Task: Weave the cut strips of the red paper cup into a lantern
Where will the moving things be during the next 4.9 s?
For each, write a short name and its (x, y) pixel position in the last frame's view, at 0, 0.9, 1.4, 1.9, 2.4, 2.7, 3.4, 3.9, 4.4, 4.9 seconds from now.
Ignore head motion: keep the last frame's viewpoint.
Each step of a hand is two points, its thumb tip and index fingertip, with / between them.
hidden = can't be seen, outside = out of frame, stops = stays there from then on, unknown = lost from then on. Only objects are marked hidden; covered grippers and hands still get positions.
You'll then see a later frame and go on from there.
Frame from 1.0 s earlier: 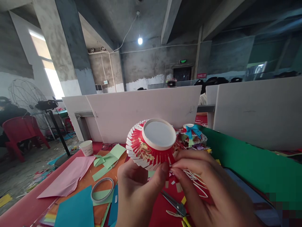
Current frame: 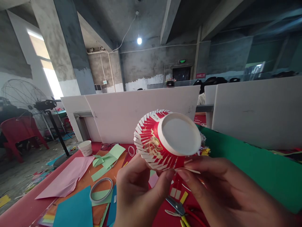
red paper cup cut into strips: (170, 142) (167, 143) (163, 148) (162, 144) (164, 149) (161, 150) (163, 148) (164, 146) (173, 152) (175, 152)
left hand: (175, 166)/(175, 163) (175, 169)/(172, 159) (182, 167)/(176, 160) (178, 161)/(178, 153) (184, 159)/(182, 155) (185, 155)/(164, 135) (184, 164)/(179, 157) (187, 176)/(177, 163) (180, 172)/(178, 160) (184, 176)/(182, 152)

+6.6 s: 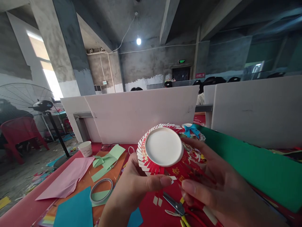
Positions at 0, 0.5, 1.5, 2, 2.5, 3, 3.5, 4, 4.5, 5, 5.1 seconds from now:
red paper cup cut into strips: (165, 153) (164, 153) (167, 151) (167, 152) (157, 149) stops
left hand: (178, 180)/(176, 154) (177, 180)/(173, 158) (168, 166)/(167, 163) (171, 166)/(171, 165) (173, 157)/(169, 157) (177, 162)/(170, 149) (173, 159)/(171, 154) (168, 164)/(168, 163) (171, 169)/(167, 163) (171, 170)/(168, 167) (171, 171)/(166, 166)
right hand: (178, 171)/(178, 140) (179, 178)/(178, 138) (164, 174)/(181, 135) (164, 178)/(180, 135) (184, 174)/(193, 154) (184, 179)/(181, 180) (183, 181)/(178, 180) (181, 165)/(177, 169) (176, 165)/(178, 163) (170, 165)/(169, 158) (174, 165)/(171, 163)

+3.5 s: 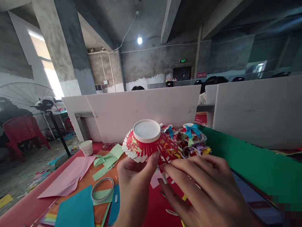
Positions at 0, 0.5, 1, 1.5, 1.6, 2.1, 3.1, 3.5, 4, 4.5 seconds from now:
left hand: (160, 152)/(157, 147) (153, 155)/(152, 154) (155, 160)/(153, 154) (157, 161)/(153, 158) (157, 163)/(152, 158) (155, 155)/(156, 151) (154, 158)/(150, 156) (155, 157)/(155, 153) (150, 161)/(149, 159) (147, 158)/(144, 160)
right hand: (167, 171)/(163, 170) (165, 156)/(160, 159) (161, 156)/(162, 154) (154, 155)/(155, 150) (158, 156)/(156, 154) (161, 167)/(156, 168) (164, 157)/(167, 157) (160, 164)/(157, 165) (159, 165)/(157, 164) (157, 169)/(156, 167)

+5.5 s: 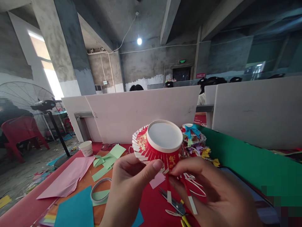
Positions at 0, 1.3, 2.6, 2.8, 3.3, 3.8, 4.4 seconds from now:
red paper cup cut into strips: (161, 146) (158, 144) (153, 144) (153, 144) (154, 142) (156, 143) (153, 143)
left hand: (164, 157)/(165, 152) (169, 157)/(161, 185) (173, 160)/(171, 161) (173, 160)/(168, 155) (170, 161)/(170, 160) (171, 166)/(170, 164) (171, 160)/(169, 153)
right hand: (171, 175)/(175, 177) (178, 170)/(187, 165) (185, 177)/(175, 175) (184, 179)/(177, 179) (175, 163)/(177, 164) (176, 165)/(178, 164) (184, 167)/(183, 170)

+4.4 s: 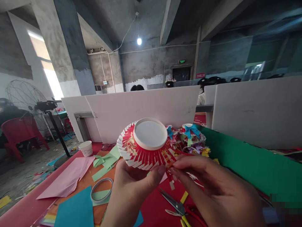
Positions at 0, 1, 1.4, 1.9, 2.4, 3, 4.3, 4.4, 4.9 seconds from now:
red paper cup cut into strips: (148, 144) (148, 142) (146, 143) (148, 146) (151, 147) (151, 145) (152, 141) (152, 140) (152, 150)
left hand: (164, 161)/(163, 154) (170, 156)/(158, 133) (168, 157)/(160, 143) (168, 159)/(163, 153) (170, 159)/(168, 159) (172, 161)/(173, 162) (169, 163)/(167, 156) (170, 164)/(166, 157) (167, 169)/(166, 179)
right hand: (178, 168)/(177, 172) (178, 164)/(178, 167) (173, 160)/(175, 159) (180, 166)/(175, 164) (175, 179)/(171, 175) (175, 177)/(168, 176) (173, 162)/(172, 162) (174, 161)/(172, 161) (178, 161)/(178, 165)

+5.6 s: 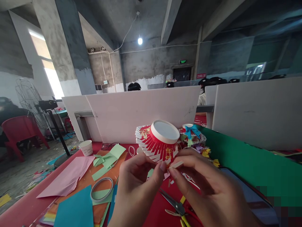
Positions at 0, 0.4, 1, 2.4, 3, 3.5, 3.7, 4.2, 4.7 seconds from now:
red paper cup cut into strips: (161, 142) (160, 142) (161, 143) (202, 102) (167, 102) (131, 109) (134, 111) (143, 113) (141, 113)
left hand: (168, 160)/(171, 162) (176, 169)/(173, 159) (178, 171)/(174, 166) (216, 117)/(207, 111) (167, 101)/(168, 100) (128, 113)/(132, 111) (131, 114)/(134, 113) (143, 114)/(142, 114) (140, 116)/(140, 113)
right hand: (171, 167)/(172, 173) (176, 167)/(175, 178) (178, 168)/(177, 177) (226, 109)/(214, 102) (183, 98)/(175, 106) (129, 113)/(131, 114) (132, 116)/(134, 116) (142, 119)/(144, 120) (142, 116)/(143, 119)

